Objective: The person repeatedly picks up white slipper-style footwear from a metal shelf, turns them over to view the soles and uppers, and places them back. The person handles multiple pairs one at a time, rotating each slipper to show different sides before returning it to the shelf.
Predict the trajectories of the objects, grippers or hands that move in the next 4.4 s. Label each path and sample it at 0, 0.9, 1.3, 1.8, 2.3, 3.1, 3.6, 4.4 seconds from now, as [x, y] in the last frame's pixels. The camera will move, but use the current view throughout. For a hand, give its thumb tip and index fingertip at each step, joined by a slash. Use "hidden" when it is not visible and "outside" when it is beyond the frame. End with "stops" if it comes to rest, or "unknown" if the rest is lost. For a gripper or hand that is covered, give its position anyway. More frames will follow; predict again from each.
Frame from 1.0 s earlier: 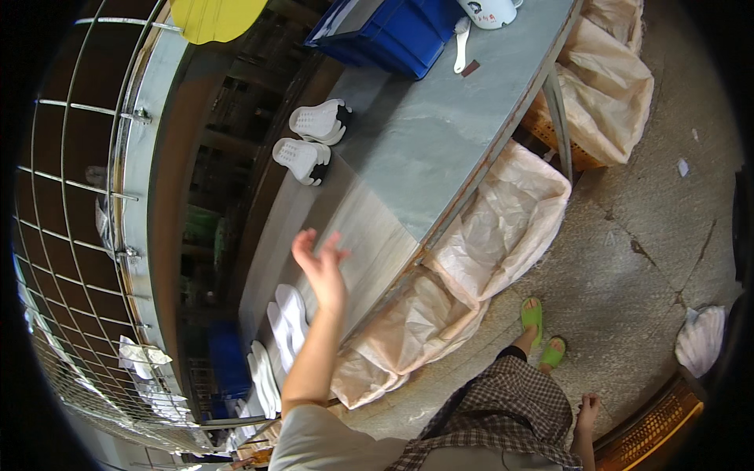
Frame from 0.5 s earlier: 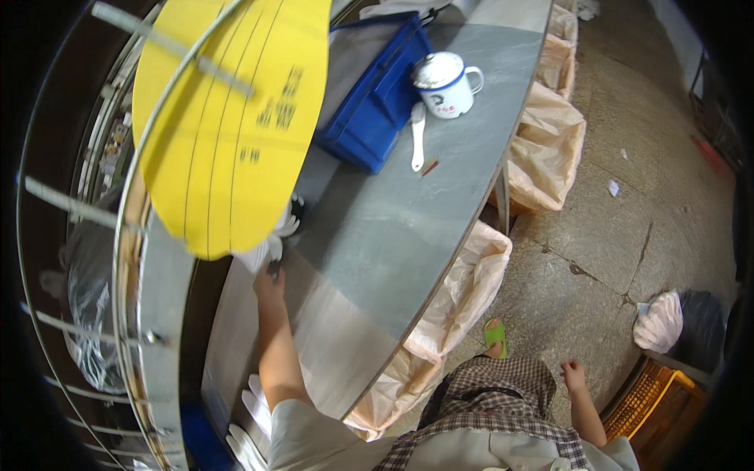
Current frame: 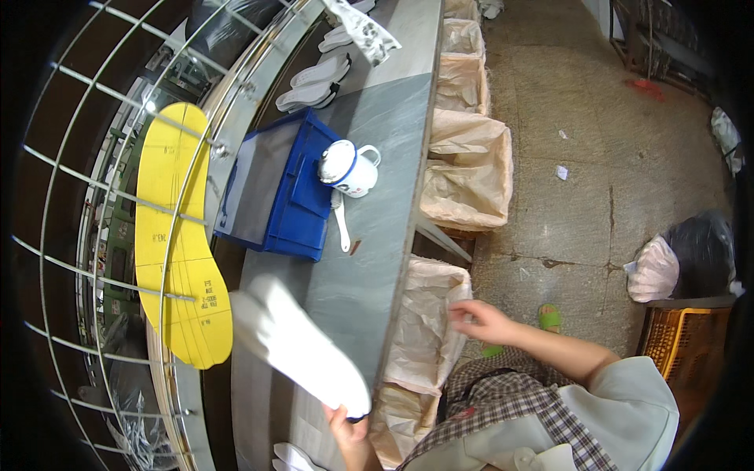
pair of white shoe soles with black heels: [302, 350] [502, 261] [501, 281] [501, 280] [503, 280] [504, 268] [514, 220] [489, 221]
left hand: [344, 405]/[329, 380] [473, 264]/[462, 233] [466, 272]/[490, 253] [469, 273]/[493, 259] [482, 274]/[492, 264] [476, 265]/[482, 251] [525, 289]/[508, 257] [451, 310]/[439, 276]
right hand: [457, 330]/[450, 310] [564, 243]/[506, 228] [524, 224]/[485, 253] [519, 226]/[485, 262] [524, 233]/[491, 265] [528, 221]/[488, 250] [536, 167]/[487, 191] [518, 176]/[466, 206]

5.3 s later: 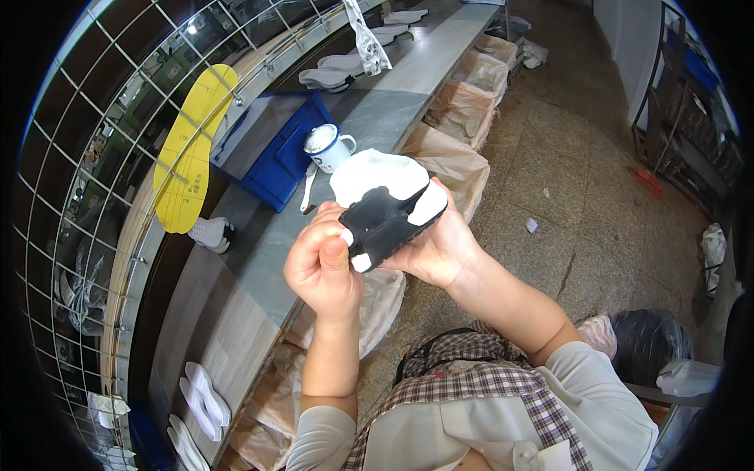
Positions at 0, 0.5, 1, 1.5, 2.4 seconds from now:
pair of white shoe soles with black heels: [384, 204] [386, 202] [370, 224] [383, 242] [367, 220]
left hand: [335, 243]/[346, 231] [401, 281]/[395, 266] [315, 188]/[320, 169] [349, 200]/[372, 190] [370, 231]/[355, 200]
right hand: [419, 177]/[373, 185] [426, 163]/[363, 170] [425, 184]/[375, 193] [422, 189]/[379, 200] [418, 266]/[399, 218]

